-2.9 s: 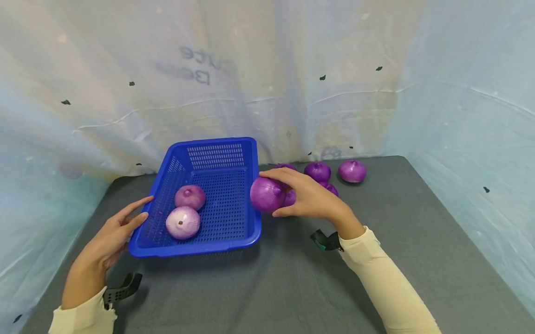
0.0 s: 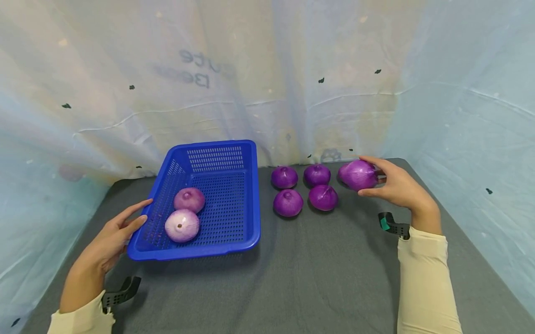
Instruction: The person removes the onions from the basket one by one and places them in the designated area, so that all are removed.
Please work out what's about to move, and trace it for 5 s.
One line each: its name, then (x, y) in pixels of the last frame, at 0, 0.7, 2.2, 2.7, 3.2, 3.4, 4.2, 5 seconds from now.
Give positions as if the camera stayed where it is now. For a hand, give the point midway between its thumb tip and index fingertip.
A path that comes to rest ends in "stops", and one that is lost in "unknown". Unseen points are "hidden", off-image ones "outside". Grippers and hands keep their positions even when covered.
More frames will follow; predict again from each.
purple onion: (361, 175) (363, 181) (364, 192) stops
right hand: (356, 175) (360, 181) (360, 191) (359, 193) (358, 192) (358, 191) (361, 178) (342, 178)

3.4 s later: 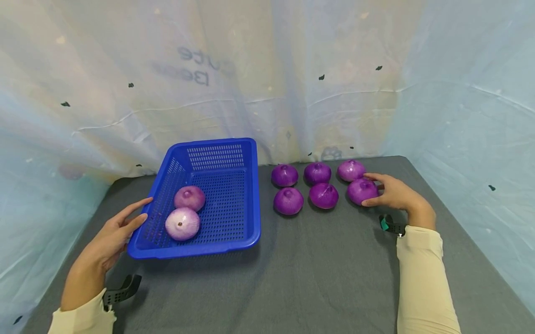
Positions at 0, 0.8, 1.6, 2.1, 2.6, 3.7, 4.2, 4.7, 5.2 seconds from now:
right hand: (359, 189) (362, 177) (342, 176) (318, 184) (297, 194) (220, 213) (197, 227) (177, 226) (175, 230)

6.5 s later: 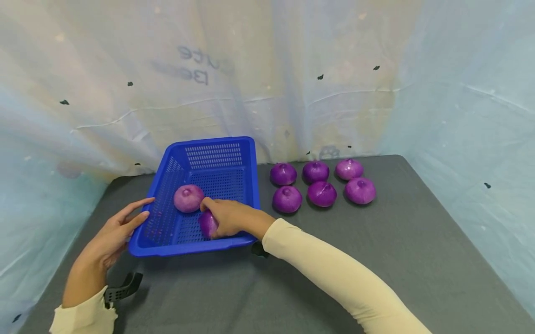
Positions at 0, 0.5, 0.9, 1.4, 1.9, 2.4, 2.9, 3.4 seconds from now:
purple onion with pale underside: (211, 225) (211, 226) (205, 223) (202, 212) (216, 212) (234, 211) (249, 210) (268, 208)
right hand: (201, 225) (203, 228) (201, 223) (196, 212) (209, 213) (228, 212) (244, 210) (263, 209)

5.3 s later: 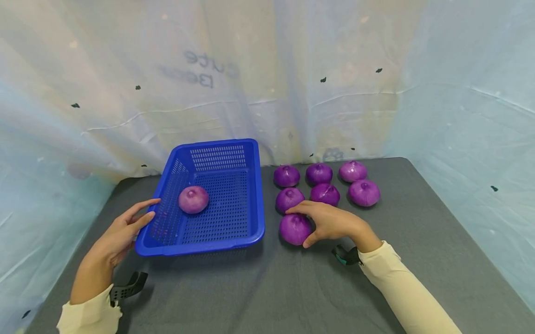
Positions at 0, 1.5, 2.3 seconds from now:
right hand: (292, 231) (293, 227) (211, 188)

